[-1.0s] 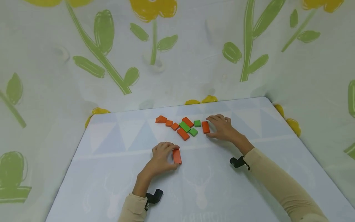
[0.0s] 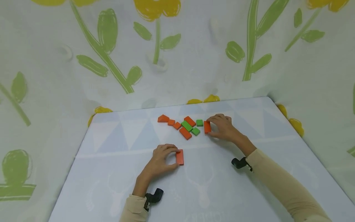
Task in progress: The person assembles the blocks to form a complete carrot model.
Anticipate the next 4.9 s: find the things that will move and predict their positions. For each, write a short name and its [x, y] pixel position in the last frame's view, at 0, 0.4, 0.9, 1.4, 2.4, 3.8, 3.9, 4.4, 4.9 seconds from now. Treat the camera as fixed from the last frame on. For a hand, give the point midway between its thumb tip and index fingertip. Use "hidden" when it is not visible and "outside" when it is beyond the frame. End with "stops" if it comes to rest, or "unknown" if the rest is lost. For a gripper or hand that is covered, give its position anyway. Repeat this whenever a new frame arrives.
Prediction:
orange rectangular block: [207, 127] [204, 135] [193, 150] [188, 155] stops
orange rectangular block: [190, 121] [190, 121] [190, 121] [190, 121] [190, 121] [194, 123] [195, 127] [196, 148] [196, 154]
right hand: [206, 129] [203, 137] [193, 151] [187, 156] [193, 125] [193, 124] [194, 129] [194, 149] [194, 156]

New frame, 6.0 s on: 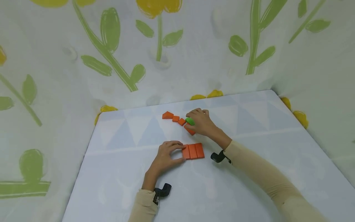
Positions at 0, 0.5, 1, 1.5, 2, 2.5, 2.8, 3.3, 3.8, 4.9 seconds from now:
small orange square block: [182, 121] [181, 122] [184, 129] [193, 158] [193, 163] stops
small orange square block: [176, 118] [176, 118] [176, 118] [176, 118] [176, 118] [176, 118] [176, 118] [176, 118] [175, 119] [203, 156]
right hand: [185, 122] [180, 122] [184, 131] [193, 160] [192, 165] [193, 158] [187, 137] [176, 120] [175, 120] [203, 158]

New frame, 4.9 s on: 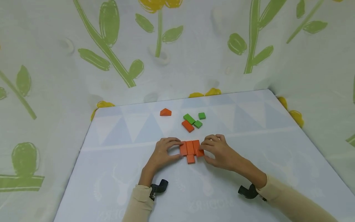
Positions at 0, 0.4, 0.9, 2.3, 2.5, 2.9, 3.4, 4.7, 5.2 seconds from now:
orange rectangular block: [188, 126] [188, 126] [188, 126] [188, 126] [187, 126] [187, 126] [190, 127] [196, 166] [196, 166]
right hand: [201, 154] [200, 159] [198, 159] [189, 130] [191, 129] [190, 131] [194, 129] [200, 167] [200, 166]

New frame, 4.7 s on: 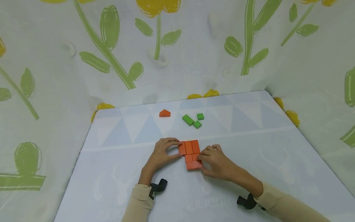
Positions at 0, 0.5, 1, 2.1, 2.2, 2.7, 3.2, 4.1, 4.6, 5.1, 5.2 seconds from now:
orange triangular block: [165, 113] [165, 113] [165, 113] [163, 114] [162, 114] [164, 115] [182, 133] [195, 170] stops
right hand: [199, 165] [198, 165] [181, 125] [161, 114] [161, 116] [161, 117] [181, 136] [196, 172] [194, 169] [195, 127] [194, 123]

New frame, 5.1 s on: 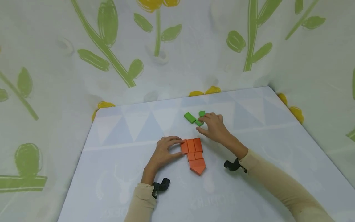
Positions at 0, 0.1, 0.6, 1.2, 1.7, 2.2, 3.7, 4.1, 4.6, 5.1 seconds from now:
green rectangular block: [190, 118] [190, 118] [188, 118] [188, 131] [189, 135] stops
small green square block: [199, 123] [199, 123] hidden hidden hidden [199, 123] [179, 132] stops
small green square block: [202, 113] [202, 113] [202, 113] [202, 113] [202, 113] [202, 113] [202, 113] [202, 113] [201, 116] [197, 125]
right hand: [197, 126] [195, 122] [190, 119] [190, 131] [191, 136] [197, 125] [180, 131] [195, 115] [203, 116] [199, 126]

